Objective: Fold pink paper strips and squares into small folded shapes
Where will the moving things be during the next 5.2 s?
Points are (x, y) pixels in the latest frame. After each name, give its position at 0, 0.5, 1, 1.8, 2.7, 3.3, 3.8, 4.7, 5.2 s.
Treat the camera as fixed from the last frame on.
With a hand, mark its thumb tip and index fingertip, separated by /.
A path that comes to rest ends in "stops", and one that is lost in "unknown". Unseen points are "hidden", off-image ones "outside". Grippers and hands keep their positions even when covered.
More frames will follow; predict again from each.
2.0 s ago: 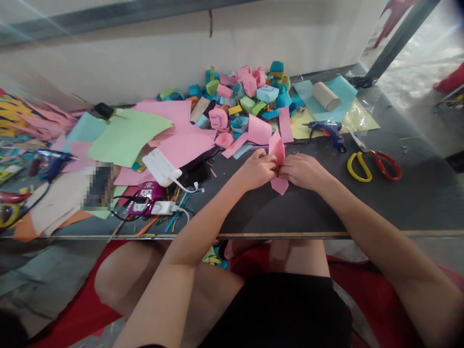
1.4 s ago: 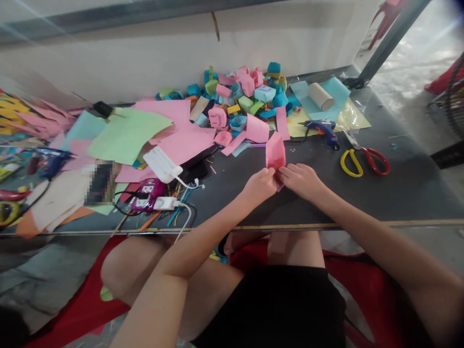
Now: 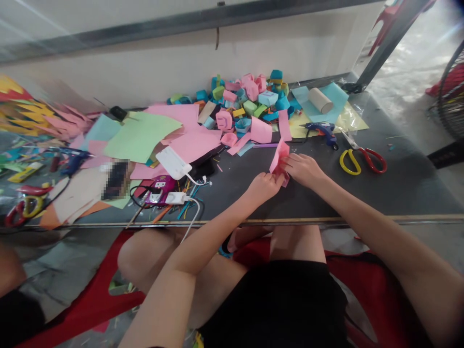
pink origami paper box: (281, 161) (279, 161) (281, 162) (283, 170) (280, 165) (276, 157) (277, 148) stops
left hand: (274, 180)/(279, 178) (275, 182)/(278, 177) (274, 182)/(276, 180) (268, 185)/(272, 182) (268, 183)/(274, 175) (264, 170)/(272, 165) (267, 163)/(273, 160) (268, 162)/(273, 160) (265, 166)/(273, 158)
right hand: (284, 167)/(282, 168) (282, 166)/(287, 174) (289, 173)/(285, 176) (285, 185)/(282, 174) (283, 184)/(281, 173) (280, 175)/(278, 165) (283, 167)/(278, 159) stops

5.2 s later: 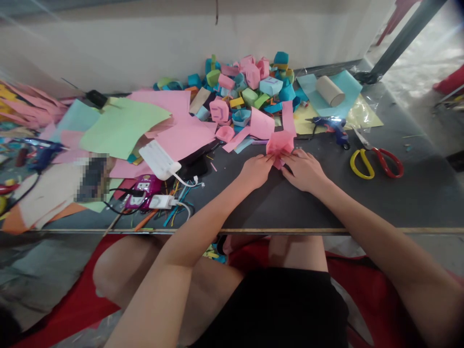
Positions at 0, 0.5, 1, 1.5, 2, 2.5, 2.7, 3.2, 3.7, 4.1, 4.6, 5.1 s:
left hand: (265, 165)/(275, 157) (267, 165)/(273, 158) (267, 166)/(272, 157) (276, 167)/(272, 156) (276, 165)/(270, 162) (278, 159)/(269, 164) (277, 158)/(269, 164) (278, 162)/(270, 159) (274, 156)/(273, 153) (277, 158)/(274, 159) (273, 158)/(272, 162) (281, 162)/(274, 162)
right hand: (283, 167)/(279, 160) (282, 167)/(278, 157) (283, 167)/(280, 157) (283, 168)/(280, 158) (286, 168)/(283, 152) (285, 166)/(282, 154) (286, 161)/(283, 152) (286, 156)/(284, 158) (288, 156)/(282, 153) (283, 158)/(279, 160) (285, 156)/(283, 157) (287, 155)/(284, 161)

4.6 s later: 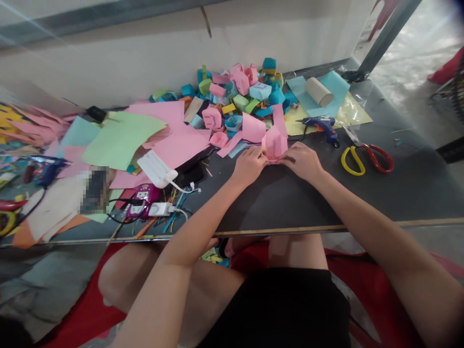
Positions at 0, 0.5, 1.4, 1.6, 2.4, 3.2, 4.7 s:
pink origami paper box: (275, 146) (274, 148) (273, 149) (274, 151) (272, 149) (276, 149) (276, 163)
left hand: (267, 160)/(266, 164) (274, 163)/(268, 164) stops
right hand: (278, 158)/(277, 159) (280, 157)/(277, 162) (274, 165)/(274, 167) (274, 166)/(276, 168) (275, 162)/(274, 165) (276, 162)/(276, 165) (283, 153)/(278, 153)

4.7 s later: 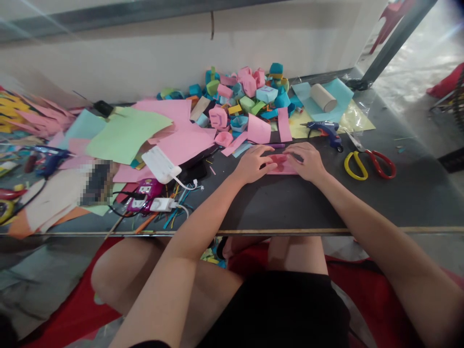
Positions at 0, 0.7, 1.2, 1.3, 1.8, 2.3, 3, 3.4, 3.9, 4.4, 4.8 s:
pink origami paper box: (280, 164) (279, 167) (280, 167) (279, 167) (277, 172) (279, 174) (278, 177) (277, 173) (279, 169) stops
left hand: (278, 164)/(274, 164) (271, 169)/(274, 167) (265, 167)/(273, 163) (264, 167)/(273, 163) (266, 171)/(269, 165) (271, 177)/(270, 173) (275, 183)/(272, 179) (274, 175)/(270, 176) (275, 171)/(274, 171) (275, 167)/(282, 165) (274, 169)/(281, 166)
right hand: (286, 155)/(281, 155) (288, 161)/(282, 160) (292, 163)/(282, 168) (293, 164)/(282, 169) (287, 168)/(280, 171) (284, 171)/(277, 176) (279, 178)/(280, 182) (279, 172)/(279, 177) (281, 168)/(281, 174) (283, 169)/(281, 175) (287, 171)/(285, 177)

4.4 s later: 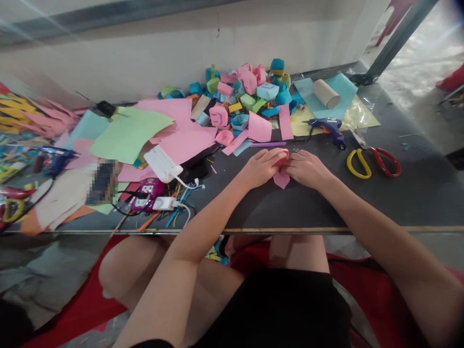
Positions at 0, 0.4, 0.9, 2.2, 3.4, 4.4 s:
left hand: (276, 166)/(283, 164) (275, 167)/(282, 164) (274, 182)/(279, 175) (262, 182)/(265, 181) (281, 185)/(269, 181) (275, 169)/(267, 172)
right hand: (284, 168)/(282, 173) (289, 170)/(286, 176) (283, 187)/(281, 175) (281, 188)/(280, 179) (286, 186)/(288, 178) (288, 168)/(284, 165)

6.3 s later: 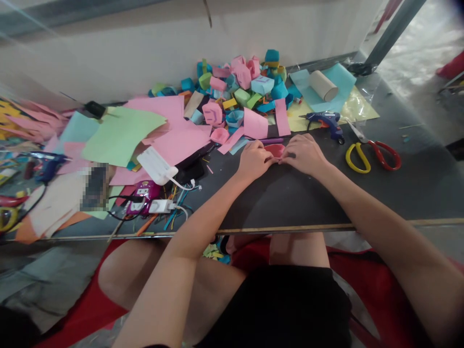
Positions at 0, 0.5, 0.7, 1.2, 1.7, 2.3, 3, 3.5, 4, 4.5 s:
left hand: (279, 158)/(272, 160) (275, 161)/(274, 162) (275, 160)/(272, 163) (276, 162)/(271, 164) (277, 163)/(271, 163) (279, 164)/(273, 140) (282, 165)/(267, 131) (285, 181)/(284, 138) (284, 170)/(272, 132) (282, 163)/(269, 136)
right hand: (278, 156)/(281, 160) (281, 156)/(279, 161) (282, 156)/(280, 161) (279, 159)/(277, 163) (278, 161)/(277, 162) (279, 159)/(274, 161) (288, 137)/(272, 137) (283, 141)/(271, 147) (272, 155)/(270, 152) (286, 141)/(273, 145)

